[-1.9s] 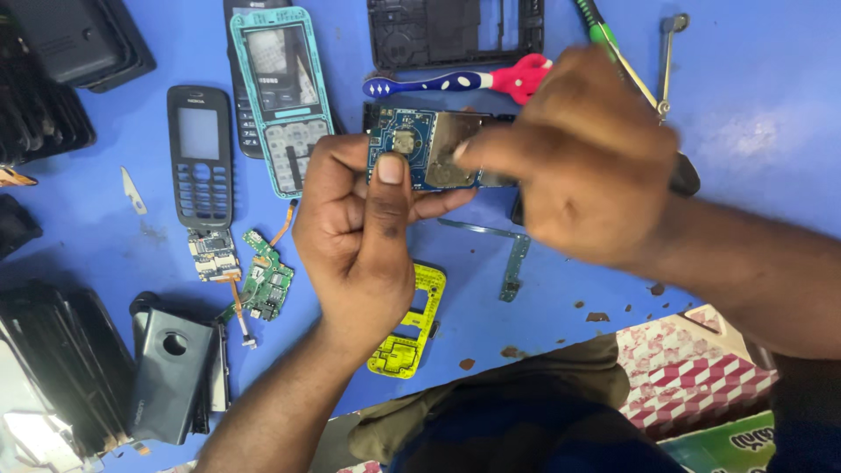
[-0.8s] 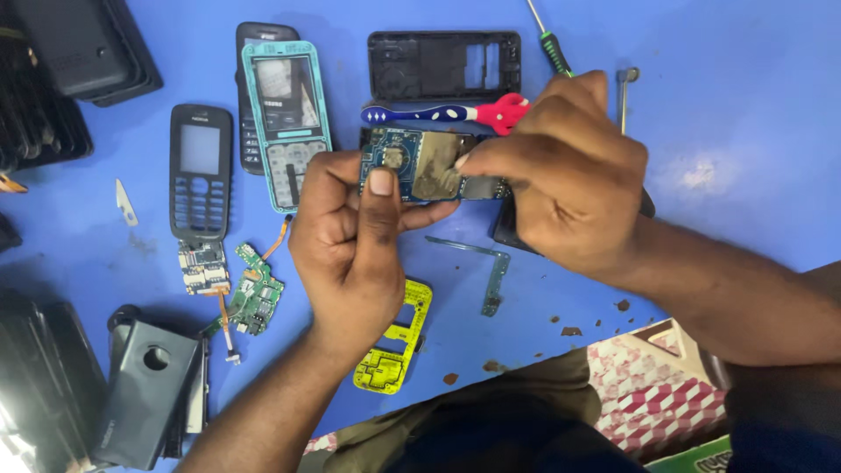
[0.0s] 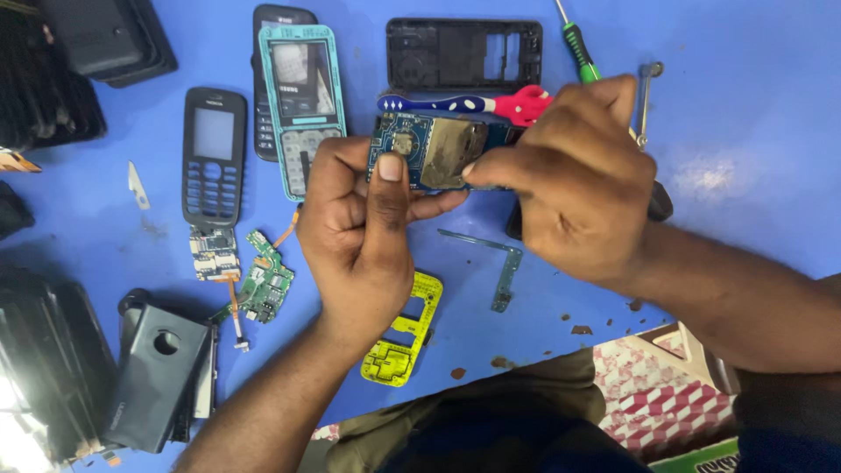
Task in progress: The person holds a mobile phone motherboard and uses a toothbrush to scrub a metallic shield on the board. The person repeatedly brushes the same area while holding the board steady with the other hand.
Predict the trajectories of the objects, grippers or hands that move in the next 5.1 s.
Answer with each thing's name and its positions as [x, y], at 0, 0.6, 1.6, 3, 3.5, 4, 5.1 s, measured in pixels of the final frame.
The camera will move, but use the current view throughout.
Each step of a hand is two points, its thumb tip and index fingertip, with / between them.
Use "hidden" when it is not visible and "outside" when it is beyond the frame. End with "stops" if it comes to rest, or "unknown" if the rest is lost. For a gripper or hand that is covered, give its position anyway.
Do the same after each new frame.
left hand: [389, 163]/[399, 166] [388, 168]/[392, 168] [388, 166]/[394, 171] [401, 171]/[406, 165] [403, 166]/[406, 167] [405, 180]/[409, 167] [411, 175]/[420, 178]
right hand: [513, 154]/[485, 169] [525, 141]/[501, 148] [529, 148]/[491, 155] [516, 148]/[482, 158] [512, 157]/[481, 160] [517, 142]/[490, 142] [497, 160]/[469, 162]

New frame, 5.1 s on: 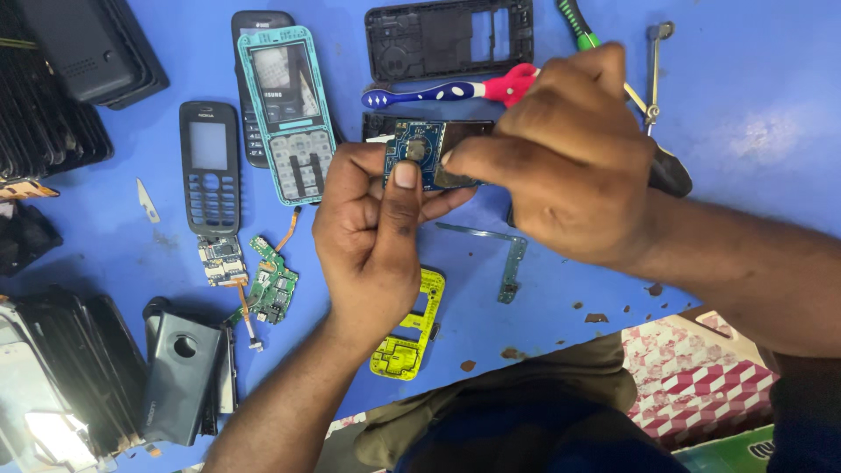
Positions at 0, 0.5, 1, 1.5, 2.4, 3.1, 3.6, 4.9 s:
blue phone motherboard with metal shield: [442, 151] [442, 154] [452, 156] [451, 155] [457, 160] [445, 165] stops
left hand: [406, 171]/[416, 172] [408, 168]/[415, 168] [404, 169]/[412, 166] [402, 166]/[409, 166] [405, 167]/[413, 164] [406, 170]/[417, 168] [407, 167]/[425, 161] [413, 165]/[430, 158]
right hand: [495, 149]/[463, 154] [497, 159]/[462, 159] [493, 142]/[462, 146] [504, 139]/[472, 135] [497, 153]/[494, 136] [472, 157]/[458, 160] [477, 158]/[449, 174] [484, 155]/[458, 175]

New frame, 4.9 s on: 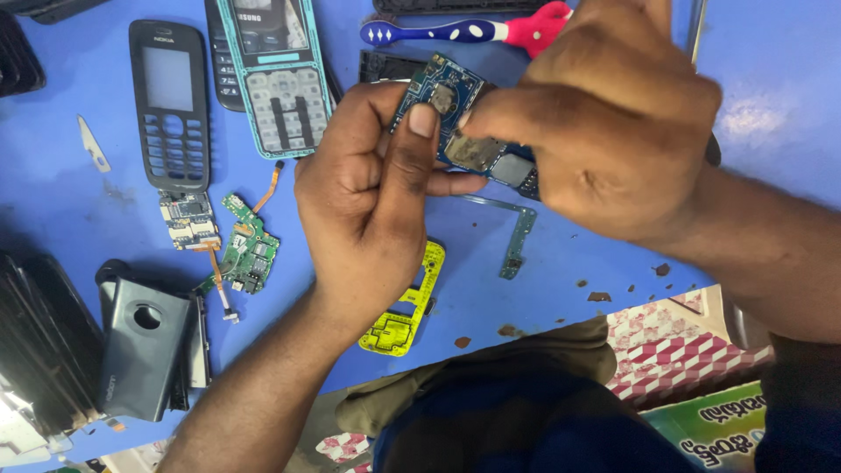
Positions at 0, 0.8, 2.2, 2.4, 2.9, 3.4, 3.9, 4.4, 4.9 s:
blue phone motherboard with metal shield: [461, 126] [452, 115] [452, 117] [454, 110] [447, 109] [447, 112] [451, 115] [454, 114] [467, 113]
left hand: [422, 117]/[441, 111] [415, 121]/[433, 97] [409, 110]/[425, 107] [405, 120]/[419, 111] [401, 121]/[416, 108] [395, 112]/[412, 109] [401, 121]/[418, 113] [407, 121]/[421, 112] [406, 114]/[420, 105]
right hand: [507, 110]/[477, 133] [510, 133]/[482, 135] [510, 118]/[488, 121] [495, 129]/[476, 144] [521, 137]/[487, 136] [498, 126]/[474, 129] [499, 106]/[475, 113] [494, 106]/[477, 106] [505, 119]/[485, 119]

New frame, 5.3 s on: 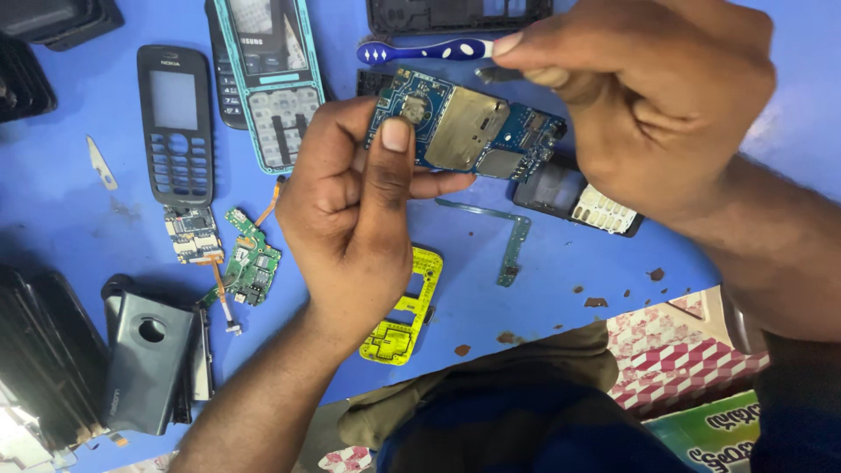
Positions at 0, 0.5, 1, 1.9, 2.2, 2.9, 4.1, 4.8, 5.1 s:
blue phone motherboard with metal shield: [469, 129] [414, 118] [413, 130] [409, 132] [405, 133] [410, 132] [339, 124] stops
small dark scraping piece: [497, 75] [477, 76] [469, 111] [481, 130] [475, 126] [483, 146] [452, 131] [458, 138] [472, 133]
left hand: [394, 131]/[408, 122] [341, 110]/[352, 104] [331, 95]/[358, 83] [316, 94]/[341, 73] [311, 97]/[338, 71] [342, 106]/[343, 75] [263, 109]/[261, 73] [253, 109]/[251, 67] [255, 113]/[258, 71]
right hand: [550, 41]/[532, 39] [530, 70]/[516, 64] [496, 76]/[497, 83] [476, 106]/[497, 96] [481, 104]/[500, 97] [531, 96]/[507, 122] [488, 121]/[479, 127] [512, 155]/[480, 141] [498, 137]/[493, 125]

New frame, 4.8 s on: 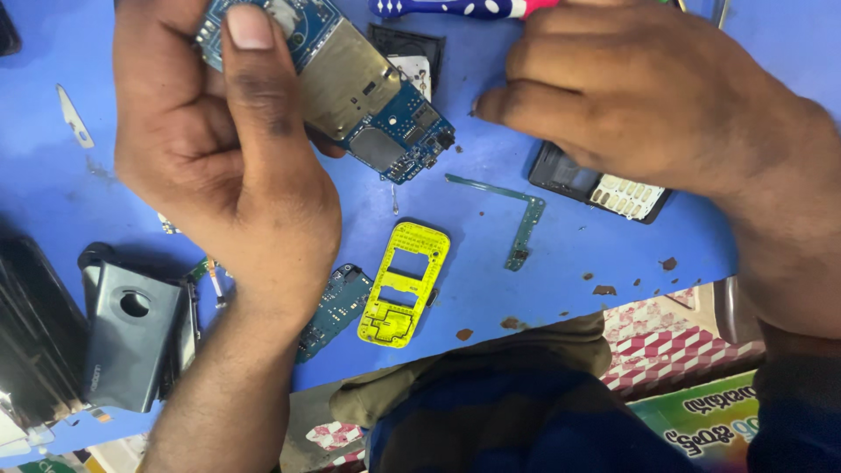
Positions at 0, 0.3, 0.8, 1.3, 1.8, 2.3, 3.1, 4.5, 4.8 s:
blue phone motherboard with metal shield: [339, 79] [341, 83] [342, 73] [353, 85] [359, 85] [361, 90] [407, 82] [508, 80] [508, 80]
small dark scraping piece: [474, 109] [490, 104] [512, 88] [518, 107] hidden hidden [517, 40] [512, 37] [516, 32]
left hand: [244, 62]/[242, 12] [246, 67]/[249, 17] [247, 45]/[266, 29] [260, 63]/[275, 42] [262, 59]/[274, 35] [263, 60]/[277, 36] [332, 37]/[339, 31] [433, 97]/[442, 47] [429, 95]/[434, 43]
right hand: [533, 130]/[499, 112] [519, 109]/[514, 94] [529, 107]/[501, 84] [531, 105]/[521, 92] [504, 162]/[505, 138] [500, 148]/[511, 119] [545, 19]/[513, 4] [565, 47]/[557, 34] [552, 58]/[543, 48]

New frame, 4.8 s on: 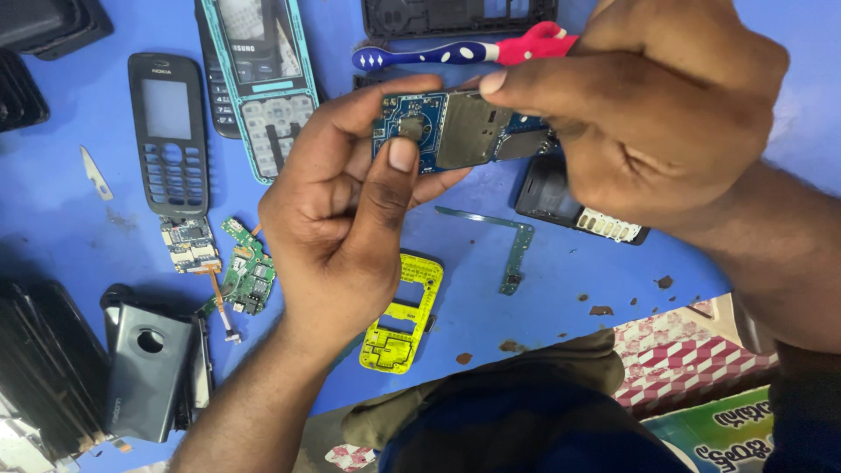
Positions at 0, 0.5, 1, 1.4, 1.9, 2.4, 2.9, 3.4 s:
blue phone motherboard with metal shield: [464, 129] [456, 126] [448, 129] [447, 131] [447, 129] [454, 130] [459, 139] [455, 142]
left hand: [397, 145]/[401, 101] [395, 144]/[404, 84] [393, 143]/[395, 95] [394, 143]/[395, 96] [394, 139]/[396, 91] [400, 134]/[405, 88] [408, 144]/[418, 94] [400, 148]/[410, 98]
right hand: [504, 107]/[493, 101] [498, 130]/[477, 131] [495, 140]/[474, 132] [498, 126]/[476, 150] [497, 130]/[482, 155] [506, 140]/[475, 149] [489, 136]/[475, 143] [483, 153]/[467, 157]

